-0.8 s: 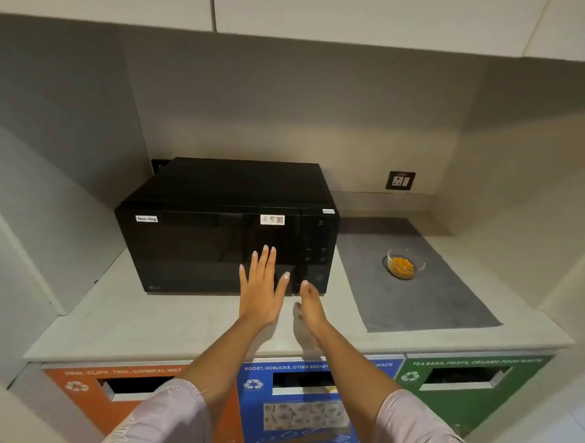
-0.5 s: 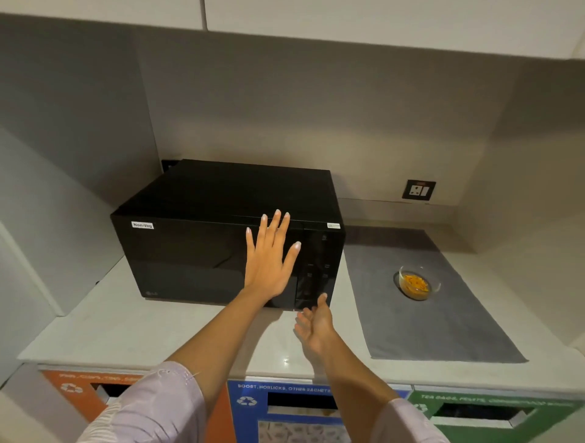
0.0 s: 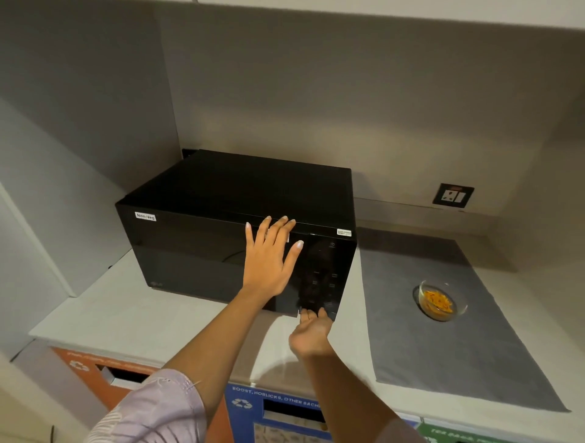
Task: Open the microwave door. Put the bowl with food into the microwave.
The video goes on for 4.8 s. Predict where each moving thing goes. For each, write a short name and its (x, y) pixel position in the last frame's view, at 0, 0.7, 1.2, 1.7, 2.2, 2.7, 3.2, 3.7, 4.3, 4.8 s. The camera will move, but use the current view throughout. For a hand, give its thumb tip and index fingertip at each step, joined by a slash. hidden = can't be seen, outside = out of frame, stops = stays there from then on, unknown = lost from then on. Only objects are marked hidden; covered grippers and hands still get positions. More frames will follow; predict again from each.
black microwave door: (216, 258) (172, 313) (73, 345) (53, 332) (43, 328) stops
glass bowl of orange food: (440, 301) (440, 301) (440, 301) (440, 301) (440, 301) (440, 301) (440, 301) (440, 301) (440, 301) (428, 307)
left hand: (298, 240)/(292, 222) (210, 273)/(196, 251) (86, 328)/(71, 253) (40, 327)/(35, 254) (114, 308)/(111, 256) (272, 312)/(274, 269) (410, 318)/(403, 281) (433, 298)/(418, 277) (432, 298)/(420, 287) (415, 304)/(413, 295)
right hand: (301, 316)/(311, 316) (206, 284)/(194, 295) (69, 255)/(57, 246) (27, 272)/(29, 243) (100, 270)/(108, 244) (276, 294)/(285, 273) (426, 308)/(433, 293) (467, 310)/(481, 303) (455, 309)/(450, 302) (439, 316)/(438, 306)

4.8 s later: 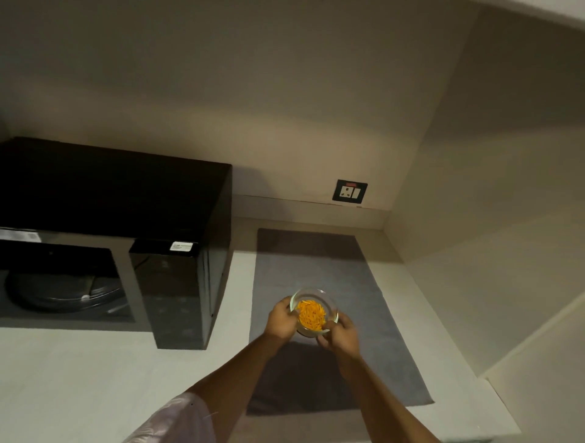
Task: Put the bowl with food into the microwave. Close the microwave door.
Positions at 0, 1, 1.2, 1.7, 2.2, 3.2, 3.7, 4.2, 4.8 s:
glass bowl of orange food: (313, 313) (31, 412) outside (45, 290) (72, 259) (62, 256) outside stops
left hand: (299, 312)/(299, 301) (0, 409)/(22, 396) outside (32, 308)/(30, 282) (67, 265)/(57, 255) (57, 275)/(40, 260) outside outside outside
right hand: (323, 322)/(323, 311) (59, 416)/(57, 399) (25, 392)/(16, 381) (71, 283)/(97, 264) (94, 247)/(104, 256) (89, 263)/(101, 251) outside outside outside

